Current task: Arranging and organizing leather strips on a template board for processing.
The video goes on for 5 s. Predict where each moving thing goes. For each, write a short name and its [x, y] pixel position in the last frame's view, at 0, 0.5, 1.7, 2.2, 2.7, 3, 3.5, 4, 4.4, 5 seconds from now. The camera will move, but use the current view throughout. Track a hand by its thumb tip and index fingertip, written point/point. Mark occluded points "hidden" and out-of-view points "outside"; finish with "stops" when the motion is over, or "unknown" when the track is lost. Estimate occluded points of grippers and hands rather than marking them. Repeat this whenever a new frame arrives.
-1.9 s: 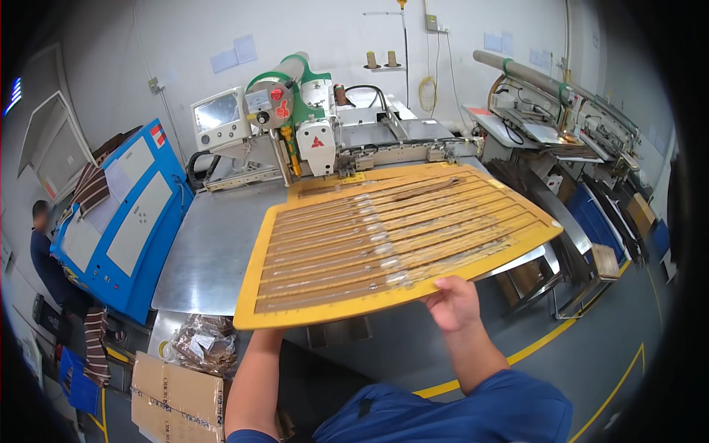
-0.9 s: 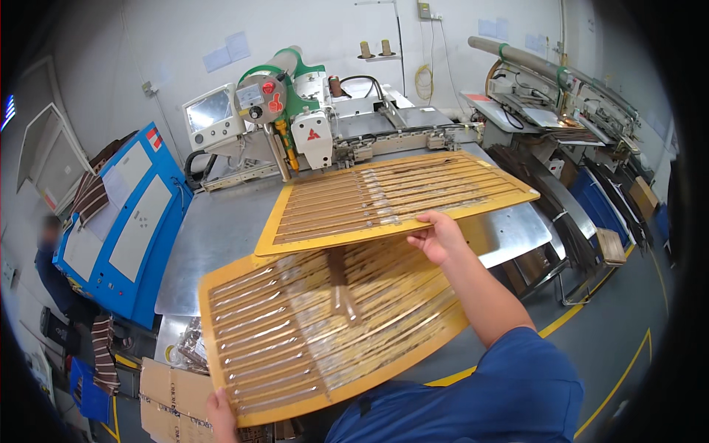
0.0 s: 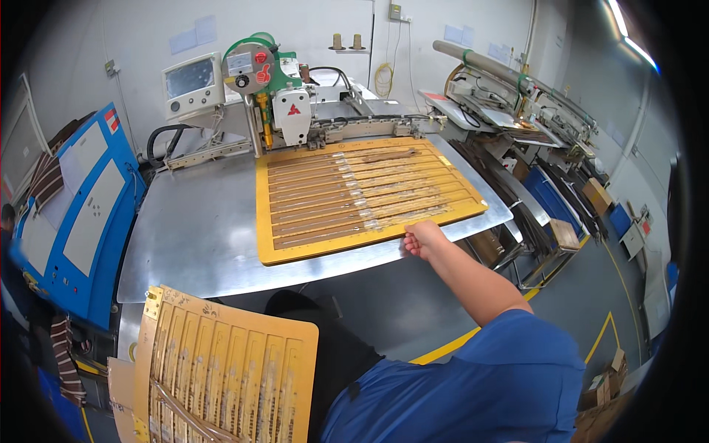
yellow slotted template board: [363, 197] [360, 197] [280, 250] stops
yellow slotted template board with hinges: [225, 377] [221, 385] [202, 404] [209, 405] [214, 415] stops
right hand: [404, 227]/[404, 234] [408, 232]/[406, 237] [363, 257]/[365, 260] outside outside outside outside outside outside outside

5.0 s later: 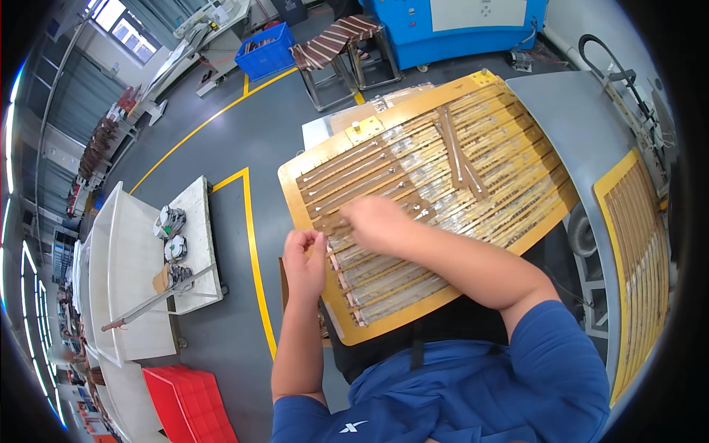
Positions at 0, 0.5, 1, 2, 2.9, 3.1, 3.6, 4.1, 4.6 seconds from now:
yellow slotted template board with hinges: [428, 197] [430, 198] [428, 200] [431, 205] [407, 205] [407, 205] [407, 205] [407, 205] [429, 203]
bunch of brown zipper strips: [371, 218] [365, 203] [356, 188] [354, 169] [357, 329] [309, 368] [317, 341] hidden hidden
left hand: [322, 237]/[316, 239] [319, 223]/[314, 223] [312, 207]/[309, 210] [304, 182]/[302, 184] [351, 360]/[365, 332] [309, 374]/[317, 365] [308, 340]/[315, 340] [307, 333]/[310, 332] [345, 320]/[335, 302]
right hand: [353, 226]/[351, 215] [344, 217]/[340, 208] [337, 201]/[336, 194] [331, 175]/[325, 170] [371, 294]/[366, 290] [401, 311]/[398, 312] [421, 310]/[419, 313] [465, 189]/[471, 193] [461, 158]/[446, 154]

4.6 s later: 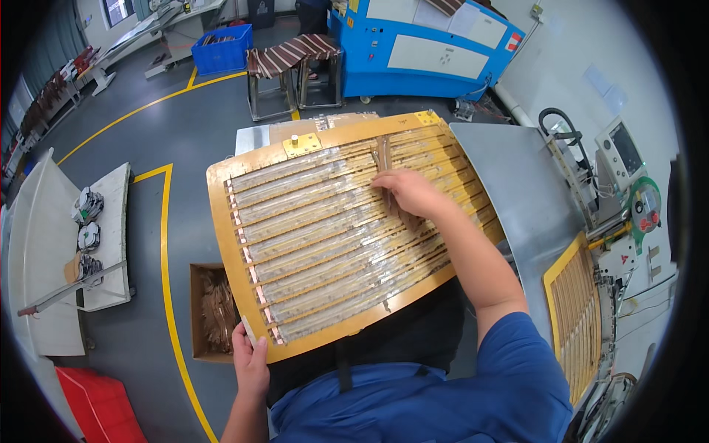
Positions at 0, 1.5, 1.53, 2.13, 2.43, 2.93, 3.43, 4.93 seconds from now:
yellow slotted template board with hinges: [357, 227] [353, 230] [353, 231] [348, 236] [343, 239] [335, 241] [334, 248] [356, 256]
brown zipper strip: [385, 175] [393, 157] [399, 156] [351, 279] [322, 321] [325, 322] [329, 324] [335, 319]
left hand: [261, 338]/[250, 317] [265, 336]/[249, 314] [265, 336]/[249, 313] [269, 333]/[254, 312] [267, 324]/[255, 304] [279, 334]/[256, 306] [282, 333]/[254, 306] [272, 334]/[229, 304]
right hand: [393, 188]/[379, 182] [411, 177]/[404, 173] [413, 170]/[410, 166] [360, 278]/[360, 276] [295, 332]/[305, 325] [294, 329]/[309, 327] [296, 332]/[310, 327] [366, 302]/[373, 286]

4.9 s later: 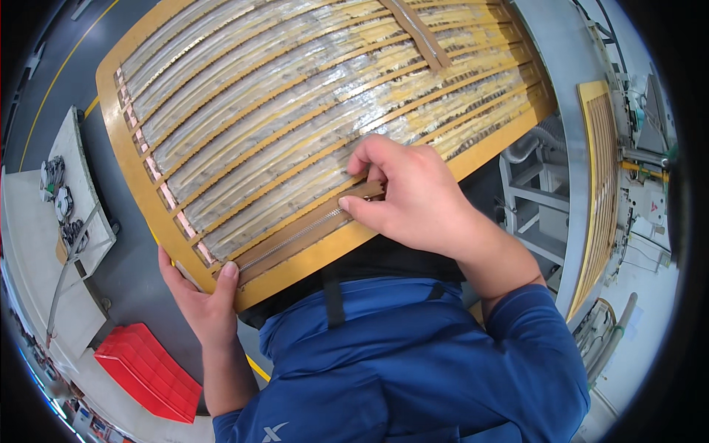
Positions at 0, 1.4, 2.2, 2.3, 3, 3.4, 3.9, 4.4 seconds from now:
yellow slotted template board with hinges: [327, 124] [333, 86] [311, 87] [310, 82] [282, 96] [252, 99] [268, 103] [282, 99]
brown zipper strip: [415, 28] [415, 28] [434, 46] [399, 75] [260, 196] [255, 218] [257, 220] [272, 212]
left hand: [228, 264]/[169, 235] [231, 264]/[170, 231] [240, 255]/[178, 218] [241, 253]/[179, 218] [208, 245]/[197, 220] [238, 284]/[230, 290] [222, 261]/[216, 273] [215, 254]/[196, 251]
right hand: [355, 201]/[364, 171] [393, 208]/[392, 190] [462, 64]/[453, 34] [422, 109]/[413, 82] [249, 252]/[263, 238] [260, 297]/[254, 284] [251, 247]/[261, 227] [248, 223]/[275, 206]

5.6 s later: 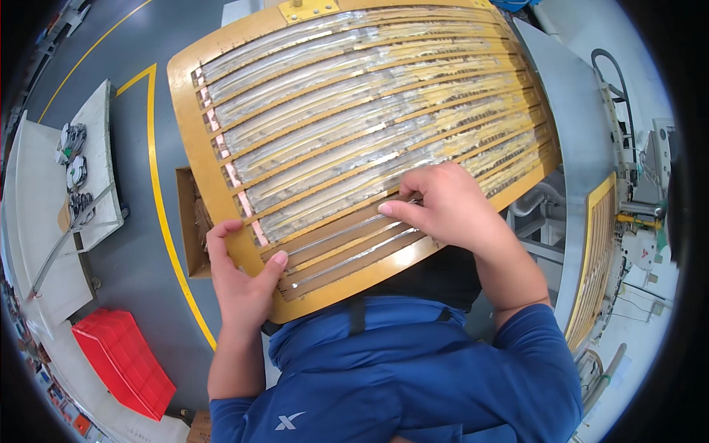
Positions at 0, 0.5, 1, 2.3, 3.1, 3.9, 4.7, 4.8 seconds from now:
yellow slotted template board with hinges: [366, 138] [374, 141] [376, 142] [374, 143] [388, 133] stops
brown zipper strip: [338, 233] [342, 229] [339, 228] [347, 225] [350, 220] [340, 225] [344, 220] [346, 219]
left hand: [279, 257]/[239, 222] [272, 257]/[235, 221] [272, 254]/[233, 222] [270, 253]/[232, 219] [401, 256]/[402, 211] [366, 267]/[392, 223] [376, 281]/[393, 213] [374, 280]/[399, 211]
right hand: [386, 209]/[409, 204] [381, 209]/[406, 201] [379, 206]/[408, 200] [430, 219]/[425, 200] [436, 196]/[439, 193] [406, 190]/[417, 193] [421, 177]/[435, 179] [440, 174]/[453, 181]

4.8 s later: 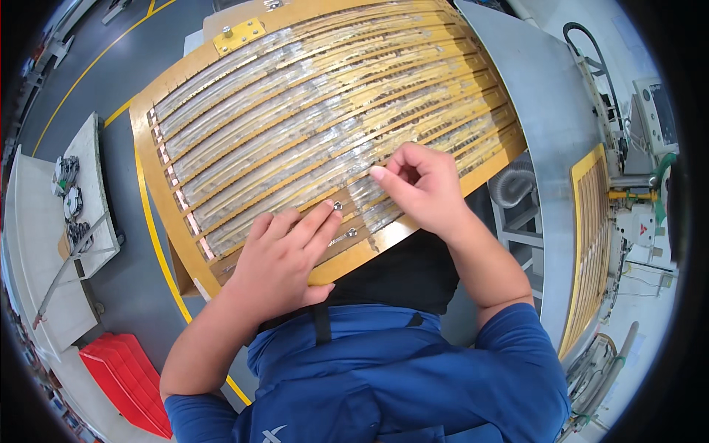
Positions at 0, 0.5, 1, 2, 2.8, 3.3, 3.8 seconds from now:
yellow slotted template board with hinges: [327, 138] [327, 138] [327, 138] [332, 131] [283, 69] [285, 67] [289, 70]
brown zipper strip: [290, 230] [249, 256] [218, 167] stops
left hand: [323, 289]/[335, 218] [324, 279]/[348, 209] [263, 324]/[237, 278] [203, 246]/[180, 222] [142, 192]/[144, 179] stops
right hand: [374, 176]/[391, 181] [373, 220]/[382, 215] [385, 245]/[367, 236] [298, 272]/[285, 255] [457, 119]/[452, 119] [416, 121]/[417, 115] [396, 103]/[405, 103]

